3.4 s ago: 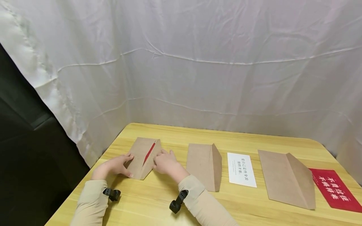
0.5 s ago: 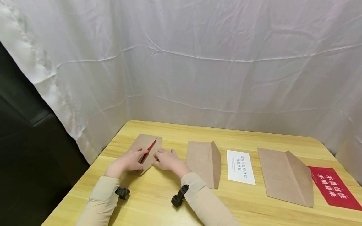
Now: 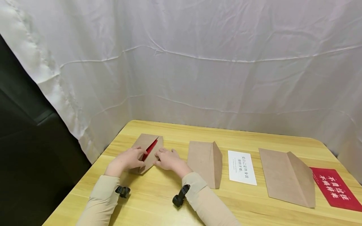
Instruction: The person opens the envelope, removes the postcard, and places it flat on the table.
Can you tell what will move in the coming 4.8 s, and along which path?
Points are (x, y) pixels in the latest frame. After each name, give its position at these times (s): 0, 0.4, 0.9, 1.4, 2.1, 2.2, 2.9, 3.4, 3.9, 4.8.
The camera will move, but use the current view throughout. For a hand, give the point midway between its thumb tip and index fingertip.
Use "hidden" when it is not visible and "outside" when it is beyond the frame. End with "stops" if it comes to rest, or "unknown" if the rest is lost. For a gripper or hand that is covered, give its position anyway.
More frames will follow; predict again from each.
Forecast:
left hand: (146, 159) (146, 155) (146, 151) (145, 150) (145, 150) (145, 150) (145, 151) (145, 151) (146, 151) (146, 154)
right hand: (155, 158) (155, 158) (155, 158) (155, 160) (146, 159) (146, 160) (148, 160) (149, 160) (150, 160) (152, 160)

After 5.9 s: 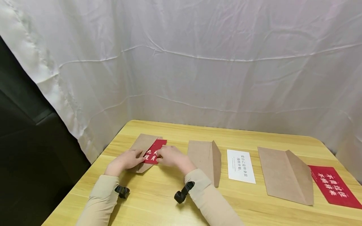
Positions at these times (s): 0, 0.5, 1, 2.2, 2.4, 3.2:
red postcard with four large white characters: (153, 152) (153, 152) (153, 152) (156, 153) (156, 153) (164, 155)
right hand: (158, 160) (155, 152) (158, 143) (164, 143) (166, 144) (173, 145)

